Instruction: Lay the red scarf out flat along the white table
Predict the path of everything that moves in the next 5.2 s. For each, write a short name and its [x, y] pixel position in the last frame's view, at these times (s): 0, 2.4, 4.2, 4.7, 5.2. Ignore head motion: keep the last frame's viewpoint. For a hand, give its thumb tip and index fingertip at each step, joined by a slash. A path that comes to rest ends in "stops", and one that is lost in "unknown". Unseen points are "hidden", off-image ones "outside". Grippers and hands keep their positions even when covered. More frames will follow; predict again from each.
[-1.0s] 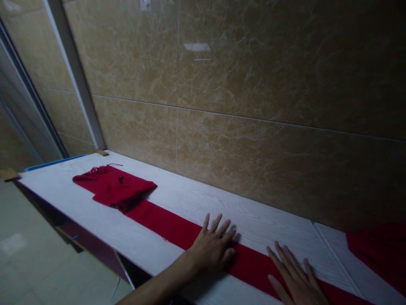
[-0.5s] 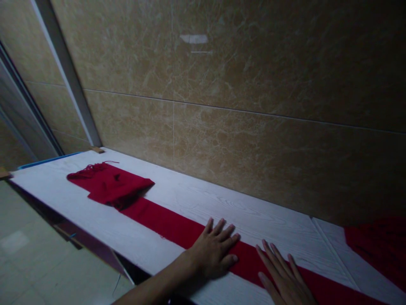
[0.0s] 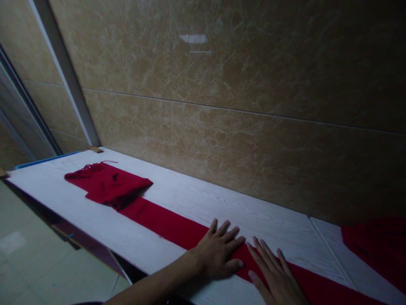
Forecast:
long red fringed scarf: [181, 231] [189, 236] [174, 229] [183, 236] [186, 239]
left hand: [247, 268]/[247, 238] [249, 276]/[250, 245] [197, 238]/[196, 218] unknown
right hand: [250, 273]/[246, 247] outside/[387, 295] unknown

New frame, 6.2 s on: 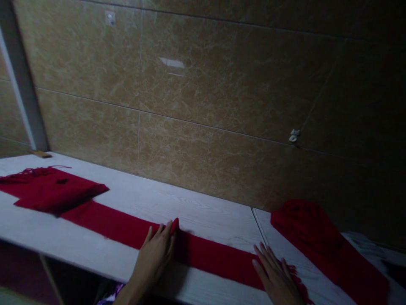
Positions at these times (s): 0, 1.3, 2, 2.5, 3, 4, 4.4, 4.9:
long red fringed scarf: [136, 232] [164, 231] [166, 241] [168, 242] [168, 237] [165, 237] [163, 236] [162, 234]
left hand: [170, 237]/[176, 222] [203, 221]/[204, 220] [198, 229]/[189, 234] [197, 227]/[188, 233] [202, 221]/[188, 230] [239, 289]/[242, 249] [238, 289]/[244, 251] [236, 291]/[244, 255]
right hand: [255, 266]/[251, 250] [270, 252]/[260, 243] [253, 241]/[252, 230] [253, 243]/[252, 234] [252, 245]/[253, 237] unknown

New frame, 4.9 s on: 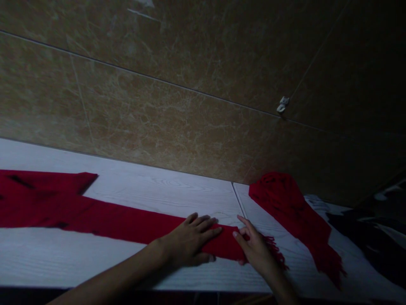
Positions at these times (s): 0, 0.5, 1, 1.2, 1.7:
left hand: [214, 265]/[223, 230] [219, 259]/[223, 226] [220, 251]/[223, 221] [218, 243]/[218, 216] [210, 250]/[207, 210]
right hand: [234, 230]/[236, 216] [236, 220]/[236, 208] [236, 219]/[231, 208] [215, 223]/[213, 207] [213, 223]/[212, 209]

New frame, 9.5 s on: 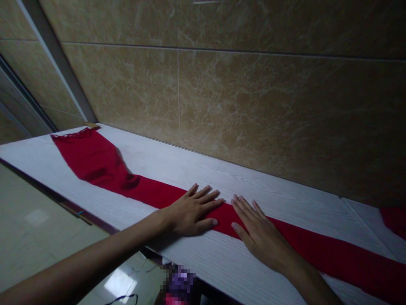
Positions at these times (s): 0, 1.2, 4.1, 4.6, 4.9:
long red fringed scarf: [206, 210] [210, 212] [211, 212] [213, 213] [215, 214]
left hand: [219, 223]/[225, 198] [232, 235]/[234, 203] [252, 232]/[249, 206] [240, 217]/[238, 196] [206, 199]/[207, 184]
right hand: [232, 222]/[230, 200] [266, 230]/[264, 208] [321, 240]/[310, 216] [315, 250]/[294, 233] [312, 249]/[292, 230]

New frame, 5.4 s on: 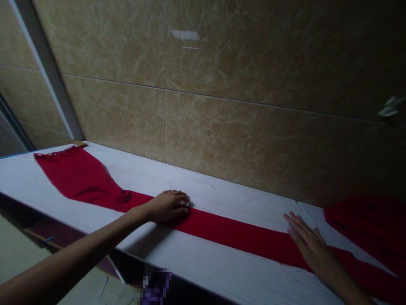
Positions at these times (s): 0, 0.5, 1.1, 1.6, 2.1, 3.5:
long red fringed scarf: [200, 224] [196, 221] [223, 207] [265, 236] [232, 230] [210, 227]
left hand: [187, 211]/[190, 205] [183, 217]/[177, 213] [250, 194]/[226, 195] [350, 250]/[326, 246] [315, 233]/[287, 223] [256, 219]/[249, 217]
right hand: [289, 231]/[282, 216] [307, 249]/[301, 233] [339, 258]/[327, 242] [342, 259]/[329, 241] [340, 260]/[326, 241] [315, 244]/[303, 230]

